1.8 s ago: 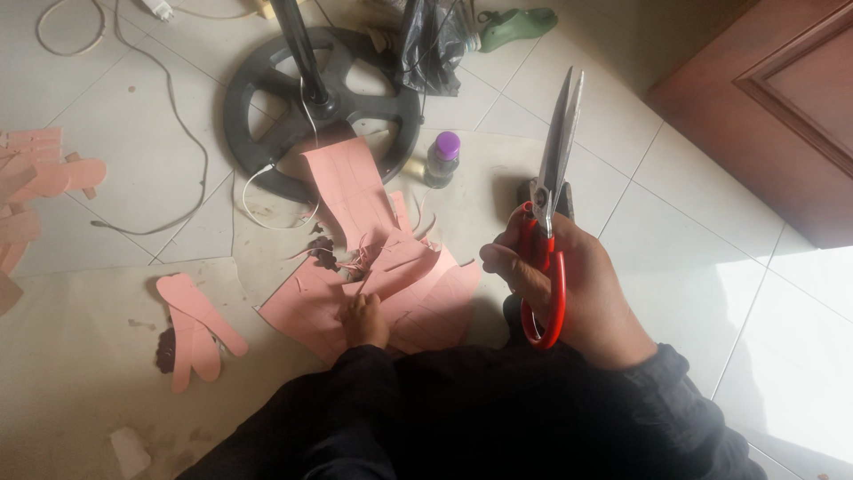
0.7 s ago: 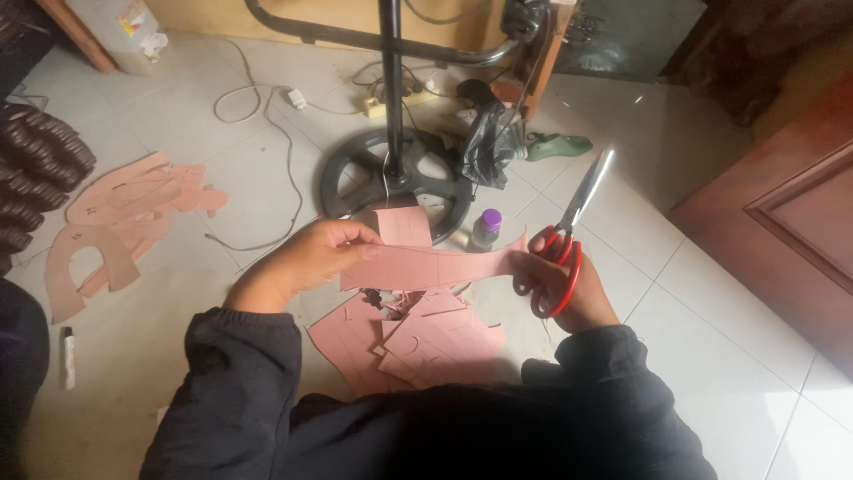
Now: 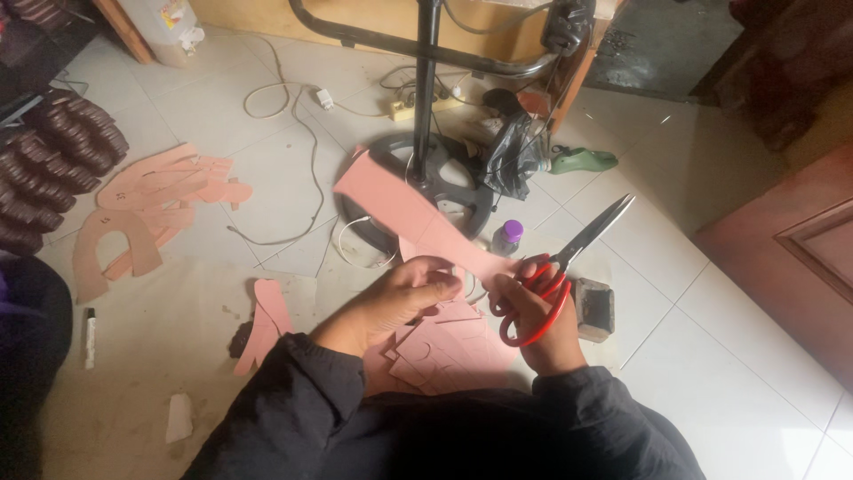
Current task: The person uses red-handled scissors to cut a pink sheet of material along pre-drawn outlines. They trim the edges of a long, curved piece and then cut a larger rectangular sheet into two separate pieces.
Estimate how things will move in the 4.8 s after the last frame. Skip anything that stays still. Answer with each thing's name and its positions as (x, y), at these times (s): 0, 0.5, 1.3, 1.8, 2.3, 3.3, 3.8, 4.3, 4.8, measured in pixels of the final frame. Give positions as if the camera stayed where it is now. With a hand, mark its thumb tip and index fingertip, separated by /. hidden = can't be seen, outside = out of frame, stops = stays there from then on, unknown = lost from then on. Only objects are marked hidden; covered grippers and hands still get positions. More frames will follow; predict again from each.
red-handled scissors: (557, 265) (527, 277) (493, 307) (493, 316) (493, 315) (490, 316) (498, 322) (494, 321) (489, 315)
long curved pink strip: (413, 217) (372, 214) (394, 255) (395, 271) (387, 273) (366, 248) (380, 251) (373, 235) (388, 205)
left hand: (454, 277)/(451, 269) (447, 264)/(453, 264) (464, 275)/(467, 276) (463, 284)/(468, 279) (460, 283)/(465, 286) (447, 280)/(454, 285) (460, 289)/(469, 287) (452, 291)/(466, 286) (452, 273)/(456, 258)
right hand: (505, 282)/(519, 281) (484, 297)/(494, 293) (469, 335)/(469, 310) (473, 343)/(466, 317) (478, 339)/(481, 339) (481, 340)/(486, 341) (483, 349)/(486, 342) (487, 350)/(496, 346) (479, 343)/(484, 344)

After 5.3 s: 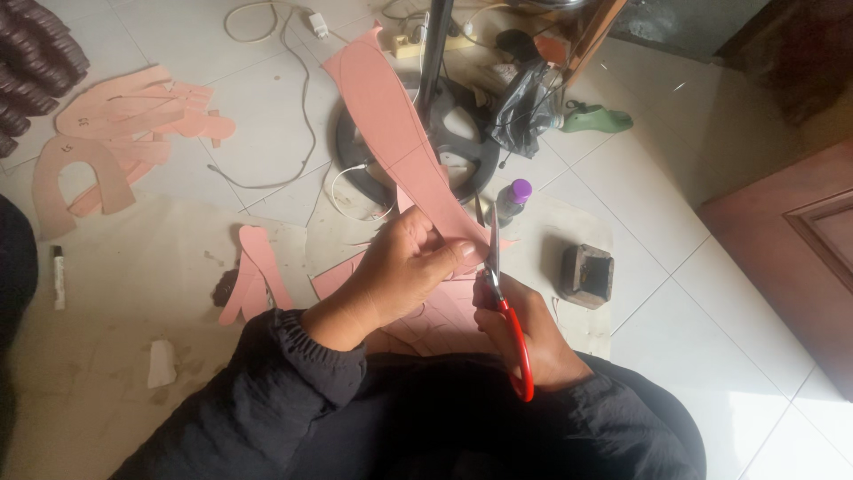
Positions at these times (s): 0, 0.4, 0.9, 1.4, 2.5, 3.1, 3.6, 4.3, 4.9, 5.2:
red-handled scissors: (497, 289) (494, 291) (489, 290) (490, 293) (482, 287) (487, 297) (483, 293) (486, 295) (478, 298) (477, 295)
long curved pink strip: (408, 153) (404, 155) (403, 154) (417, 156) (405, 159) (417, 170) (415, 167) (420, 179) (420, 188) (416, 187)
left hand: (468, 248)/(477, 236) (461, 250)/(472, 236) (456, 250)/(463, 237) (463, 260)/(468, 250) (435, 233)/(444, 222) (449, 251)/(458, 237) (445, 246)/(456, 225) (453, 256)/(459, 242) (447, 260)/(458, 251) (446, 260)/(458, 252)
right hand: (482, 318)/(483, 310) (483, 321)/(487, 316) (484, 319)/(494, 325) (479, 324)/(482, 318) (479, 319)/(489, 322) (478, 328)/(486, 329) (478, 322)/(488, 327) (479, 323)/(485, 327) (471, 326)/(476, 323) (470, 325)/(477, 325)

